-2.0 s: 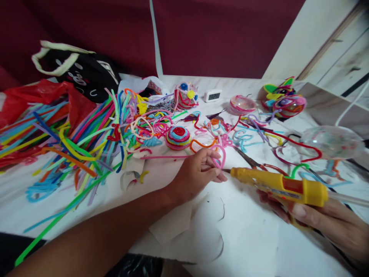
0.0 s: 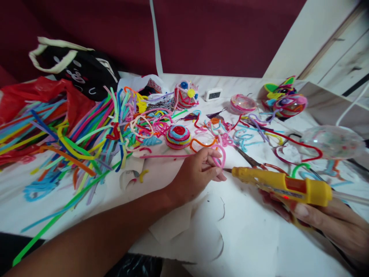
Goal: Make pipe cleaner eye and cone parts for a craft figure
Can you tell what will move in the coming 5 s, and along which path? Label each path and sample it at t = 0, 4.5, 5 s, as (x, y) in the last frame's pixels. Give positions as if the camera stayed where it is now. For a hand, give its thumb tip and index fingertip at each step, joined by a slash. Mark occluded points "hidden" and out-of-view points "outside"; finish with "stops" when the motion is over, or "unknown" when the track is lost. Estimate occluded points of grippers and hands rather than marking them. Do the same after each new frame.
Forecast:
yellow hot glue gun: (284, 187) outside outside
left hand: (224, 169)/(221, 160) (225, 135)/(231, 134) unknown
right hand: (286, 205)/(263, 193) outside/(328, 167) outside/(367, 195)

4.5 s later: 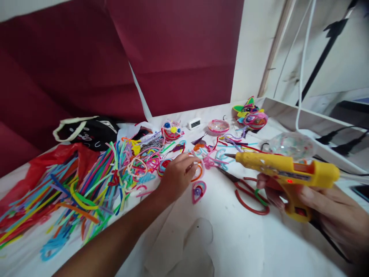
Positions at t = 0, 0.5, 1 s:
yellow hot glue gun: (288, 172) (295, 165) (290, 178)
right hand: (293, 189)/(269, 179) (299, 179)/(289, 199) (297, 197)/(276, 196)

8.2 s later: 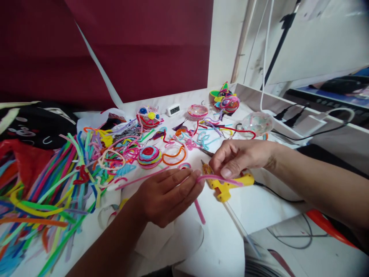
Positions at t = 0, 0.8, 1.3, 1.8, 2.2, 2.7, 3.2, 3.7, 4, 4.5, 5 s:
short pink pipe cleaner: (203, 179) (205, 170) (203, 170) (198, 167) (197, 166) stops
left hand: (189, 196)/(202, 185) (192, 183)/(210, 176) (202, 184)/(209, 176) (201, 177)/(198, 178) (200, 177)/(196, 173) (200, 173)/(193, 171) (198, 172)/(192, 171) (198, 171)/(193, 170) (199, 169)/(192, 170) stops
right hand: (225, 181)/(223, 183) (219, 179)/(218, 180) (213, 175)/(217, 177) (207, 175)/(211, 173) (205, 173)/(207, 171) (204, 172)/(207, 171) (203, 172)/(207, 172) stops

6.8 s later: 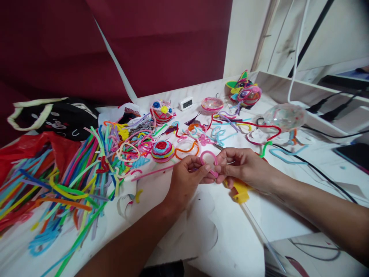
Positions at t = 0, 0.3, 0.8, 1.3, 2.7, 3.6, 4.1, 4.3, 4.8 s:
yellow hot glue gun: (240, 190) (240, 190) (240, 190) (240, 190) (240, 190) (240, 190) (233, 176) (232, 177) (238, 174)
short pink pipe cleaner: (209, 161) (208, 161) (208, 161) (209, 160) (213, 151) (208, 150) (186, 139) (184, 138) (187, 141)
left hand: (214, 164)/(206, 164) (214, 165)/(205, 164) (212, 164)/(204, 164) (214, 163)/(205, 163) (216, 172)/(219, 176) (212, 168)/(213, 171) (192, 154)/(194, 156) stops
right hand: (214, 173)/(218, 168) (215, 175)/(218, 167) (215, 181)/(217, 167) (217, 176)/(224, 156) (219, 167)/(229, 149) (222, 158)/(224, 151) (227, 192)/(224, 198) (226, 191)/(228, 200) (230, 185)/(232, 191)

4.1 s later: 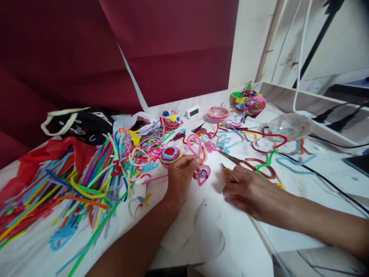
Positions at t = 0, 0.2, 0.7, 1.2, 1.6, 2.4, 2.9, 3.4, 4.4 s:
yellow hot glue gun: (239, 182) (239, 183) (245, 180) (247, 183) (253, 186) (250, 187) (248, 187) (252, 187) (248, 190)
short pink pipe cleaner: (194, 145) (193, 145) (195, 147) (198, 147) (201, 147) (199, 158) (197, 157) (199, 161) (198, 162)
left hand: (200, 160)/(202, 162) (199, 159)/(200, 161) (200, 160)/(202, 162) (202, 161)/(204, 165) (204, 161)/(204, 164) (200, 175)/(201, 176) (199, 174)/(200, 176) (200, 177)/(201, 180) (200, 177)/(199, 181)
right hand: (234, 198)/(231, 203) (233, 197)/(235, 205) (237, 191)/(238, 198) (256, 208)/(249, 201) (268, 217)/(258, 203) (274, 191)/(259, 184) (272, 189)/(256, 181) (281, 192)/(258, 177) (267, 188)/(247, 181)

